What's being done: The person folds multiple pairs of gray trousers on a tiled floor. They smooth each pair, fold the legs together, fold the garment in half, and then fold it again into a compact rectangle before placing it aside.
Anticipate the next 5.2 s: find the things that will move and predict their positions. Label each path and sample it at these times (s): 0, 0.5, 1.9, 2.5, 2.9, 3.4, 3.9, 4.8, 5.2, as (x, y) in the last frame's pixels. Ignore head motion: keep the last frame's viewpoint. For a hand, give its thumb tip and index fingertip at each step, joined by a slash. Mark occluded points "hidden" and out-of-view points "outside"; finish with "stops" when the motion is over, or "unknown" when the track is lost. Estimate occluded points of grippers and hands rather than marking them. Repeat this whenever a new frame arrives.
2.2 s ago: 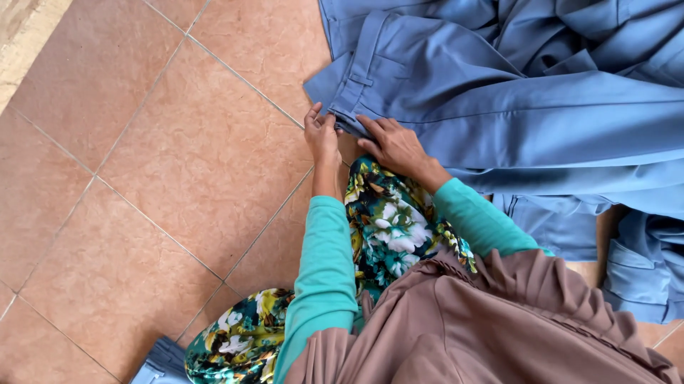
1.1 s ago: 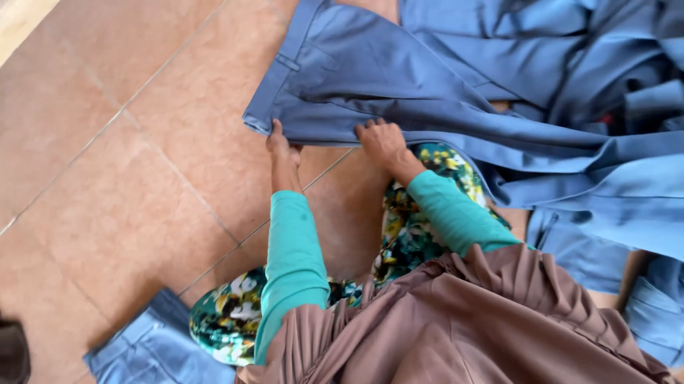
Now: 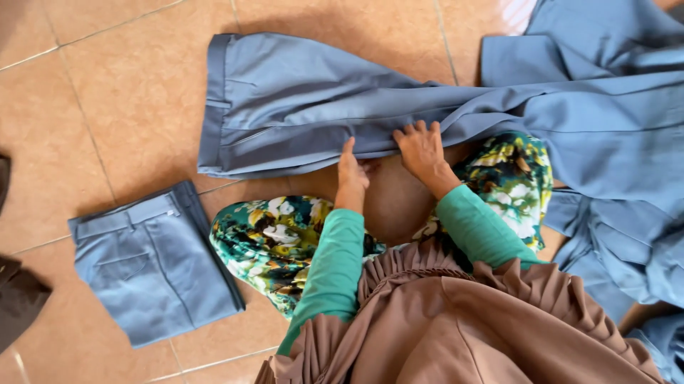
blue-gray trousers: (395, 119) (340, 122) (294, 134) (296, 130) (295, 123) (265, 99) (267, 122) (282, 122) (291, 126)
left hand: (350, 136)/(349, 148) (247, 155)/(250, 167) (310, 131)/(310, 142) (306, 133)/(305, 140) (316, 113)/(328, 128) (221, 138)/(232, 132) (235, 169)/(248, 172) (302, 117)/(305, 102) (287, 97)/(281, 94)
right hand: (406, 146)/(397, 137) (374, 154)/(366, 137) (427, 127)/(397, 132) (462, 125)/(459, 108) (489, 94)/(492, 77) (428, 105)/(423, 108) (434, 114)/(448, 106) (456, 117)/(466, 116) (456, 116)/(459, 112)

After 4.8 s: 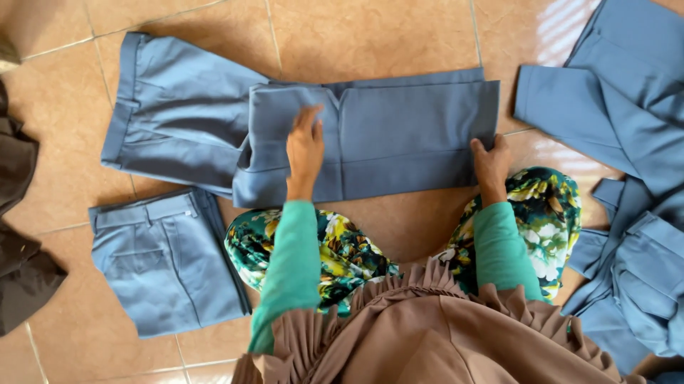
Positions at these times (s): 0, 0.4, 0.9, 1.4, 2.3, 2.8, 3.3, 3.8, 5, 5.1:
blue-gray trousers: (299, 128) (307, 131) (304, 131) (305, 134) (295, 129) (291, 133) (292, 133) (357, 139) (324, 127) (322, 123)
left hand: (320, 126)/(324, 111) (306, 102)/(300, 97) (287, 97)/(280, 92) (398, 138)/(400, 116) (347, 104)/(338, 79) (361, 147)/(349, 127) (354, 148)/(337, 131) (442, 155)/(426, 136) (343, 148)/(323, 132) (346, 149)/(329, 126)
right hand: (478, 138)/(488, 137) (477, 137)/(481, 133) (486, 130)/(492, 129) (418, 127)/(423, 105) (447, 93)/(456, 70) (449, 122)/(459, 99) (470, 126)/(493, 115) (593, 119)/(591, 98) (435, 144)/(446, 123) (431, 143)/(444, 122)

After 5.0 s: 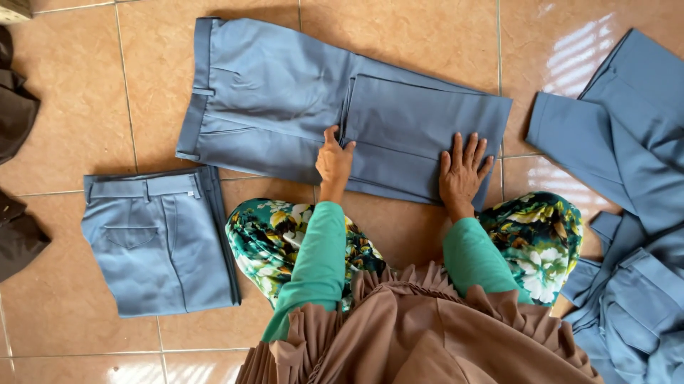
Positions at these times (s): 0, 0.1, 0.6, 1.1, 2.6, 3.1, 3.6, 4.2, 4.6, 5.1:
blue-gray trousers: (337, 119) (335, 115) (342, 113) (347, 120) (401, 143) (380, 135) (407, 130) (400, 132) stops
left hand: (352, 144)/(334, 125) (355, 145)/(342, 119) (368, 123)/(357, 102) (397, 98)/(391, 73) (417, 205)/(413, 178) (428, 203)/(426, 207) (376, 180)/(372, 174) (331, 180)/(322, 170) (386, 169)/(384, 147) (356, 155)/(345, 134)
right hand: (445, 151)/(459, 132) (441, 149)/(456, 130) (476, 133)/(498, 118) (485, 110)/(510, 91) (539, 170)/(545, 150) (388, 152)/(401, 125) (422, 163)/(426, 137) (428, 171)/(440, 146) (392, 169)/(392, 146) (394, 158)/(404, 136)

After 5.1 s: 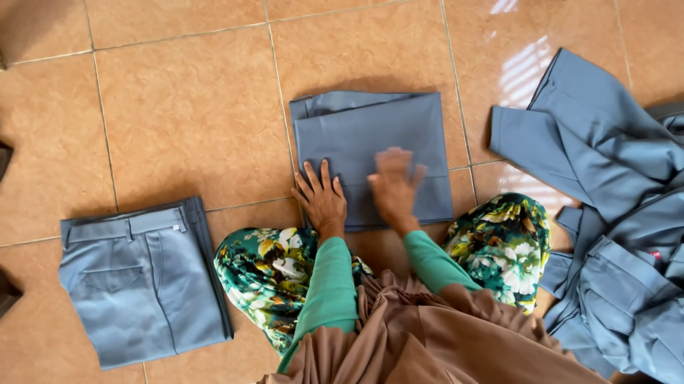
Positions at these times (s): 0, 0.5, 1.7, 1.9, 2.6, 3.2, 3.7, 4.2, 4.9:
blue-gray trousers: (372, 155) (368, 159) (377, 152) (374, 154) (345, 148) (361, 142) (365, 153) (370, 150) (361, 142)
left hand: (336, 179)/(323, 160) (334, 179)/(324, 159) (338, 185)/(310, 188) (337, 180)/(320, 178) (364, 137)/(350, 128) (321, 187)/(310, 190) (306, 175)/(294, 167) (308, 167)/(307, 175) (310, 159)/(295, 146)
right hand: (372, 178)/(378, 157) (411, 111)/(422, 90) (408, 204)/(424, 159) (404, 223)/(408, 174) (383, 205)/(398, 189) (411, 193)/(413, 174) (427, 171)/(435, 155) (313, 105)/(315, 86) (311, 92)/(313, 76)

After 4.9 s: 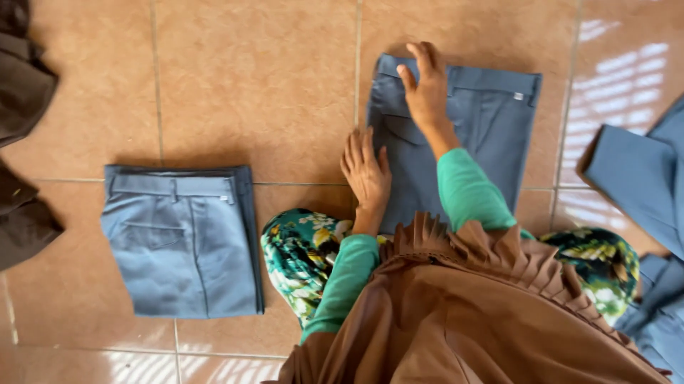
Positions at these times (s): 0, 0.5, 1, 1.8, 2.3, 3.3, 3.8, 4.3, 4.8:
left hand: (385, 148)/(371, 130) (423, 140)/(419, 112) (355, 153)/(350, 150) (353, 172)/(345, 168) (356, 190)/(352, 192) (343, 188)/(342, 185) (417, 185)/(408, 161) (396, 143)/(363, 137) (401, 147)/(379, 143)
right hand: (403, 69)/(410, 49) (495, 154)/(516, 133) (513, 168)/(520, 165) (503, 187)/(510, 187) (491, 215)/(501, 209) (499, 224)/(506, 220) (474, 192)/(495, 170) (489, 155)/(522, 139) (498, 158)/(511, 151)

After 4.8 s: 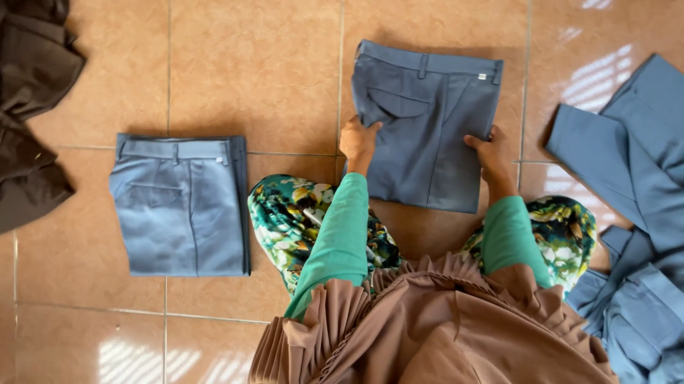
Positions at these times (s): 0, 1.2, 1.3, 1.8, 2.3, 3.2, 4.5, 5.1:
blue-gray trousers: (422, 128) (197, 193) (198, 194) (191, 199) (189, 193) (189, 193) (189, 193) hidden
left hand: (379, 125)/(361, 123) (145, 206)/(125, 214) (147, 206)/(127, 213) (151, 210)/(99, 214) (213, 197)/(185, 195) (260, 146)/(232, 132) (538, 162)/(544, 137) (638, 310)/(654, 296)
right hand: (465, 134)/(477, 129) (233, 210)/(245, 189) (230, 212)/(243, 192) (236, 210)/(247, 177) (207, 188)/(201, 159) (275, 141)/(280, 110) (548, 163)/(582, 153) (643, 327)/outside

